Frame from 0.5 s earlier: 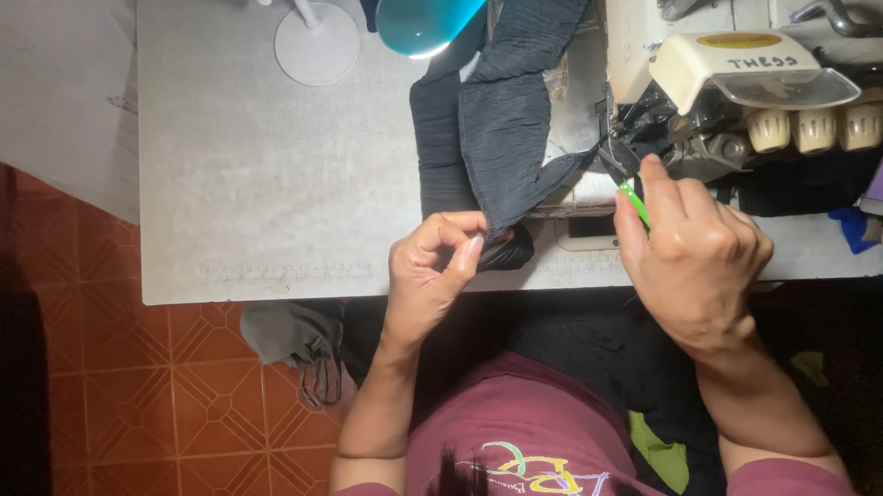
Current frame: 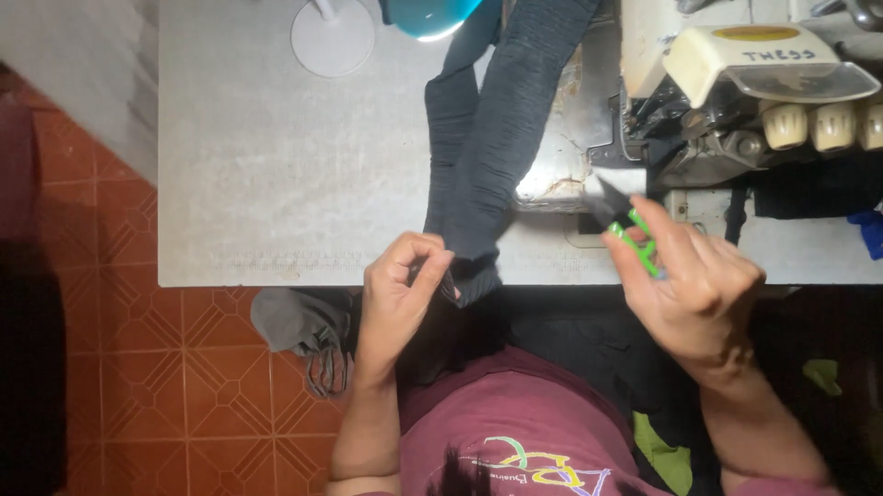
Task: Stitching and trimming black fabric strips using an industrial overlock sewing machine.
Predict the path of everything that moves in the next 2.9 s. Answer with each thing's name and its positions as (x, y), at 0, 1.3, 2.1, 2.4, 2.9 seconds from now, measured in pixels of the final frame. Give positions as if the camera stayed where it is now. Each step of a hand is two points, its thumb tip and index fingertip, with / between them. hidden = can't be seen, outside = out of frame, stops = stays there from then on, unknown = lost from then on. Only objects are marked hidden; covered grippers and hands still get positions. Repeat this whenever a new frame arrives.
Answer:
black fabric strip: (497, 138) (370, 191) (416, 195) (455, 209) (384, 164)
green thread snips: (628, 227) (636, 285) (734, 255) stops
left hand: (447, 256)/(446, 270) (284, 308)/(288, 277) (407, 334)/(421, 304) (475, 372)/(497, 354) (343, 205)/(328, 187)
right hand: (609, 230)/(632, 205) (617, 274)/(645, 262) (636, 279)/(621, 266) (538, 274)/(505, 275) (398, 152)/(384, 72)

